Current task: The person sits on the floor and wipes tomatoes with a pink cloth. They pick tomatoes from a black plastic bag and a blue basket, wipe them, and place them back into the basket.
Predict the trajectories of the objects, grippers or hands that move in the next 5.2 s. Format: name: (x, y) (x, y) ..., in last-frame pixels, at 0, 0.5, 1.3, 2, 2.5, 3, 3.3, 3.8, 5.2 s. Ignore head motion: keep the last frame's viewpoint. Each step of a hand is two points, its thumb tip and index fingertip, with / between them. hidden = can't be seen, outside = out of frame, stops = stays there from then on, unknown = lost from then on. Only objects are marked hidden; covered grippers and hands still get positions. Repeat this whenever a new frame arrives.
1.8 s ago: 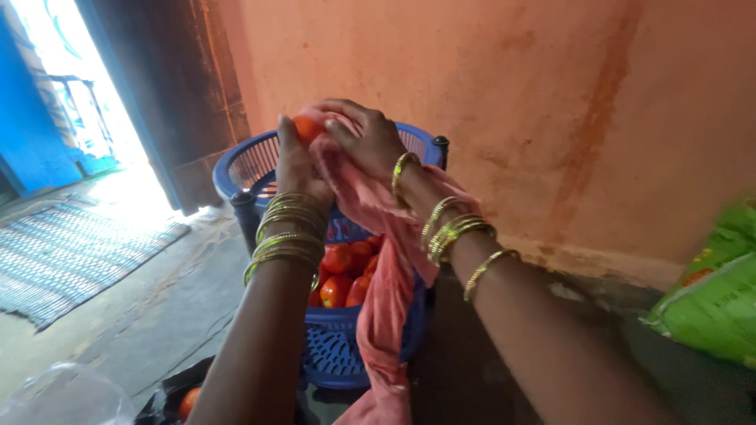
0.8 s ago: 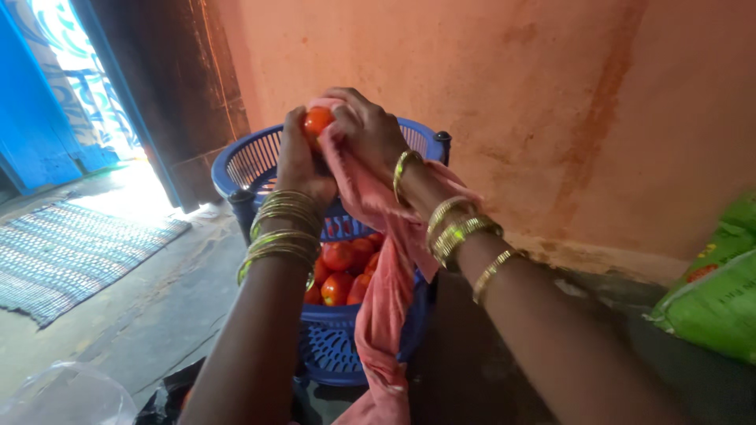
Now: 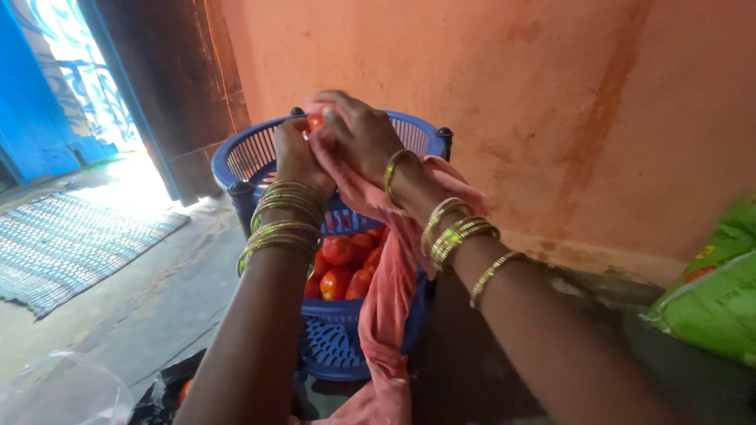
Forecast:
red tomato: (315, 124) (314, 121) (311, 116) (319, 117) (324, 118) (329, 117) (320, 106) hidden (300, 122)
left hand: (300, 115)/(316, 115) (296, 94)/(323, 91) (296, 98)/(323, 91) (304, 103)/(331, 100) (301, 108)/(329, 104) (313, 110)/(335, 107) (289, 90)/(350, 88) (332, 115)/(347, 127) (312, 92)/(328, 103)
right hand: (325, 112)/(318, 97) (332, 112)/(321, 80) (319, 118)/(304, 101) (328, 103)/(311, 86) (343, 106)/(332, 87) (346, 88)/(345, 85) (337, 102)/(341, 65) (339, 105)/(351, 99) (328, 124)/(347, 111)

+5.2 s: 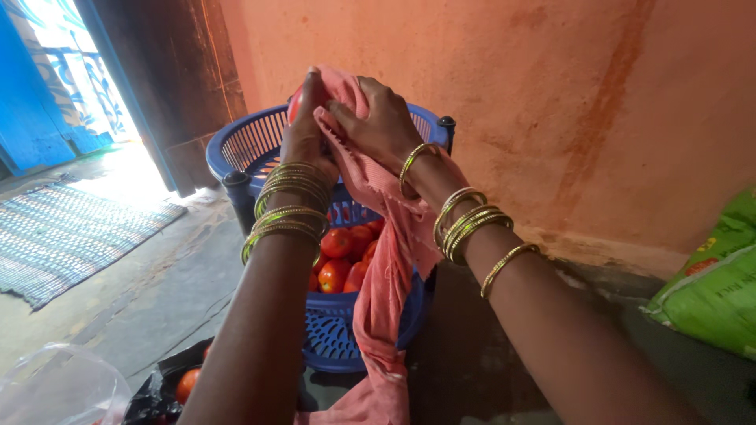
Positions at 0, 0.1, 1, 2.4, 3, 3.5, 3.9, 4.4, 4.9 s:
red tomato: (299, 106) (298, 109) hidden (340, 94) (315, 96) (294, 98) (304, 102) hidden hidden
left hand: (311, 75)/(328, 87) (310, 74)/(325, 90) (306, 71)/(327, 82) (325, 74)/(348, 86) (311, 66)/(352, 75) (261, 92)/(317, 94) (274, 82)/(300, 95) (311, 78)/(337, 74) (331, 78)/(364, 85)
right hand: (328, 109)/(348, 95) (331, 109)/(350, 94) (330, 115)/(356, 99) (362, 80)/(361, 90) (355, 95)/(349, 81) (337, 107)/(345, 100) (398, 86)/(414, 74) (339, 104)/(328, 55) (352, 88)/(358, 51)

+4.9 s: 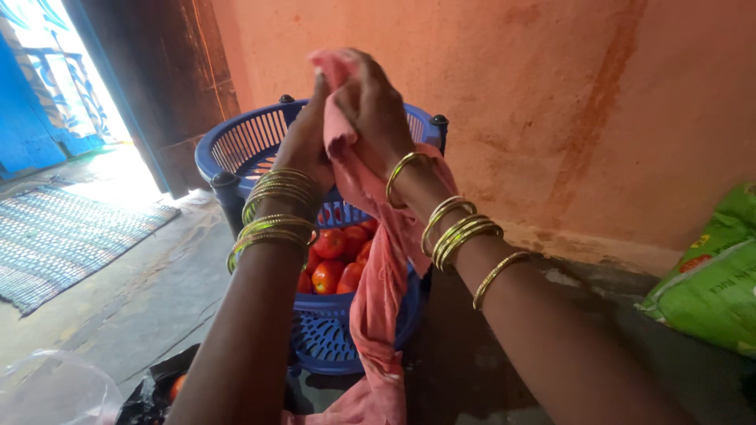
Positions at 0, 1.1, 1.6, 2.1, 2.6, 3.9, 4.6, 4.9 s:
red tomato: hidden (334, 86) (324, 82) hidden hidden (317, 89) (306, 80) (308, 95)
left hand: (319, 79)/(353, 86) (310, 94)/(338, 99) (299, 86)/(334, 95) (311, 65)/(339, 92) (304, 69)/(341, 94) (294, 84)/(331, 100) (279, 79)/(313, 80) (290, 79)/(288, 93)
right hand: (340, 90)/(345, 52) (369, 73)/(366, 63) (357, 78)/(362, 51) (345, 80)/(348, 42) (337, 90)/(344, 54) (327, 100)/(319, 63) (340, 106)/(332, 89) (391, 86)/(410, 74)

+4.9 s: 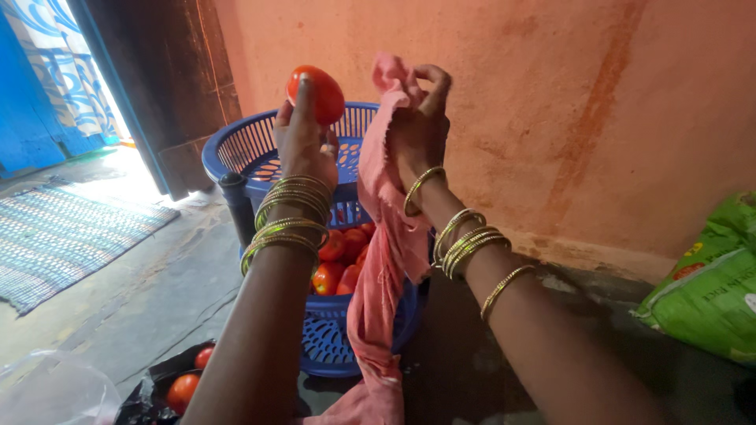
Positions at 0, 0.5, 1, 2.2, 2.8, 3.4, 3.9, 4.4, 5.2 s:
pink cloth: (386, 238) (394, 239) (393, 239) (368, 255) (403, 356) (374, 360) (364, 355) (382, 357) (386, 355)
red tomato: (315, 96) hidden hidden (297, 95) (341, 253) (330, 246) (318, 240) stops
left hand: (299, 80)/(295, 94) (350, 101)/(339, 89) (346, 99)/(339, 87) (282, 79)/(308, 81) (357, 270)/(307, 226) (290, 248)/(276, 223) (311, 243)/(285, 217) (335, 250)/(303, 211) (338, 240)/(339, 219)
right hand: (400, 88)/(418, 76) (354, 107)/(364, 71) (351, 106)/(361, 73) (320, 145)/(292, 84) (362, 265)/(364, 251) (320, 253)/(352, 254) (338, 239)/(348, 233) (342, 252)/(352, 229) (364, 243)/(376, 219)

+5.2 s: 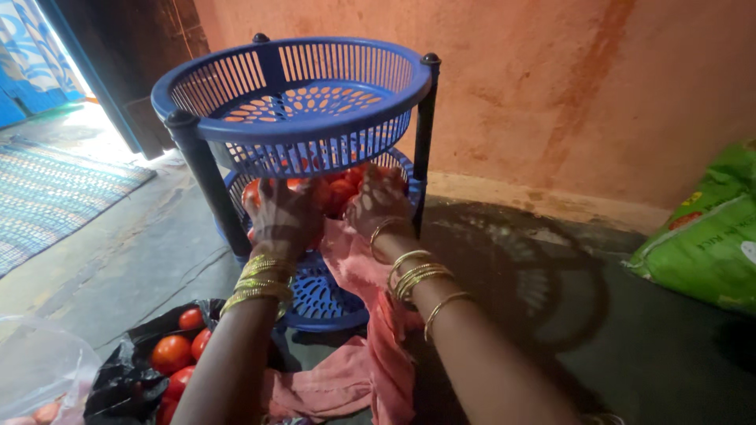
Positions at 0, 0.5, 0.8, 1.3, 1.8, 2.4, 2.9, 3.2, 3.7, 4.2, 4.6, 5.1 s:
pink cloth: (376, 313) (380, 326) (372, 359) (287, 415) (323, 394) (316, 398) (298, 398) outside (304, 184) (321, 174) (407, 90) (369, 203)
red tomato: (183, 382) (183, 382) (183, 382) (183, 382) (183, 382) (174, 394) (144, 377) (87, 325) (215, 60) (247, 53) (255, 29) (253, 35)
left hand: (321, 200)/(321, 178) (318, 199)/(307, 173) (308, 242)/(311, 222) (132, 351)/(141, 346) (124, 407)/(128, 402) (166, 396)/(155, 396) (152, 393)/(137, 358) (58, 334)/(92, 303) (187, 30)/(214, 45) (208, 15)/(258, 40) outside/(272, 24) (186, 27)/(244, 18)
right hand: (351, 202)/(363, 175) (347, 202)/(351, 185) (335, 230)/(339, 212) (214, 376)/(191, 369) (216, 400)/(222, 395) outside/(173, 382) (157, 398)/(142, 364) (93, 356)/(119, 318) (302, 1)/outside (347, 6)/(346, 12) outside (216, 39)/outside

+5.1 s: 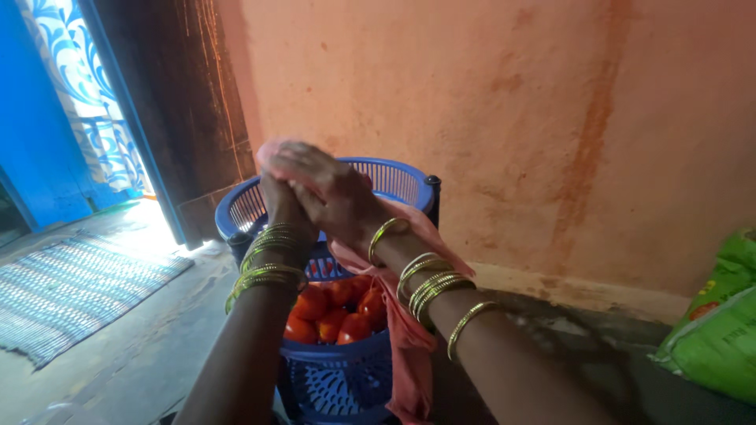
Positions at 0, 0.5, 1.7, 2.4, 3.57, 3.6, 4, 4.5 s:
left hand: (262, 163)/(303, 155) (301, 153)/(326, 156) (292, 155)/(336, 175) (272, 156)/(323, 159) (274, 157)/(336, 156) (276, 156)/(339, 155) (292, 152)/(338, 156) (260, 160)/(308, 162)
right hand: (295, 179)/(273, 154) (319, 151)/(304, 141) (331, 145)/(326, 129) (318, 148)/(309, 124) (324, 152)/(317, 126) (328, 152)/(322, 126) (325, 157)/(320, 129) (303, 175)/(282, 145)

